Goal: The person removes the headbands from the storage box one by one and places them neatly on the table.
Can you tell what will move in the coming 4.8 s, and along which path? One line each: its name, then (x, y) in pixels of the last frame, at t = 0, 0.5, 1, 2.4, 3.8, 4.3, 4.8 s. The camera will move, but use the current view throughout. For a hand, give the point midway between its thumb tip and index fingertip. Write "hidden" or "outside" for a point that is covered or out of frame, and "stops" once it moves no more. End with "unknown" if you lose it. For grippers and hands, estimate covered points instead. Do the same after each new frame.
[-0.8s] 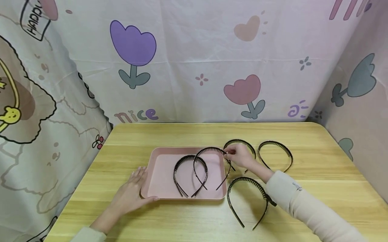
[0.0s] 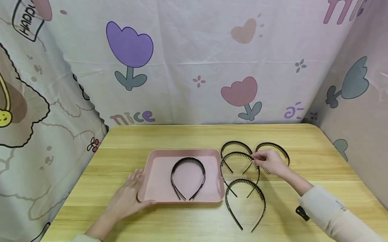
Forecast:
black toothed headband: (238, 154) (256, 161) (272, 169) (284, 182) stops
right hand: (249, 161) (269, 169) (287, 179) (300, 194) (273, 164) (248, 158) (221, 158)

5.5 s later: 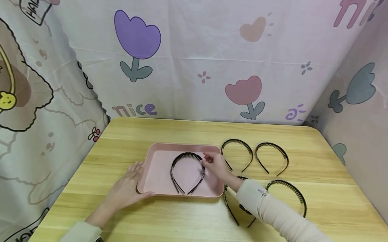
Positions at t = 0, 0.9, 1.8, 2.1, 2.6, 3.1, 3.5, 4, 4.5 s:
black toothed headband: (188, 154) (188, 154) (188, 152) (191, 148) (205, 146) (221, 147) (236, 144) (253, 145) (269, 146)
right hand: (198, 159) (197, 161) (197, 157) (200, 154) (216, 153) (232, 154) (247, 151) (266, 154) (282, 156)

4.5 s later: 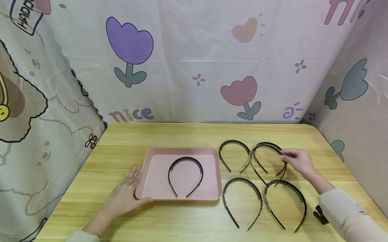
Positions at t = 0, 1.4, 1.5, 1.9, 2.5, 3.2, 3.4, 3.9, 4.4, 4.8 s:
black toothed headband: (266, 146) (304, 149) (305, 149) (305, 150) (303, 149) stops
right hand: (279, 155) (320, 160) (321, 161) (321, 162) (319, 160) (321, 152) (320, 150) (304, 145) (281, 144) (267, 149)

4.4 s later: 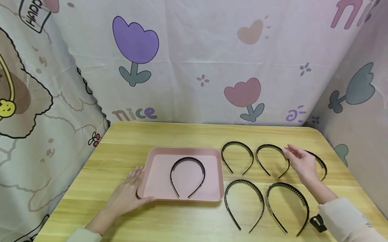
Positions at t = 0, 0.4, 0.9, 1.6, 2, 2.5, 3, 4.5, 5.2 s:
black toothed headband: (188, 159) (188, 159) (188, 159) (188, 159) (188, 159) (188, 159) (188, 159) (189, 160) (193, 153)
right hand: (284, 147) (270, 151) (259, 153) (233, 155) (221, 156) (204, 158) (195, 163) (196, 165) (202, 159)

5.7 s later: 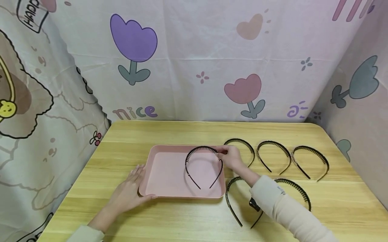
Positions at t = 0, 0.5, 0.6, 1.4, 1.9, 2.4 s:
black toothed headband: (203, 148) (218, 148) (220, 148) (246, 149) (261, 155) (272, 157)
right hand: (213, 153) (228, 153) (230, 153) (260, 156) (274, 163) (286, 165)

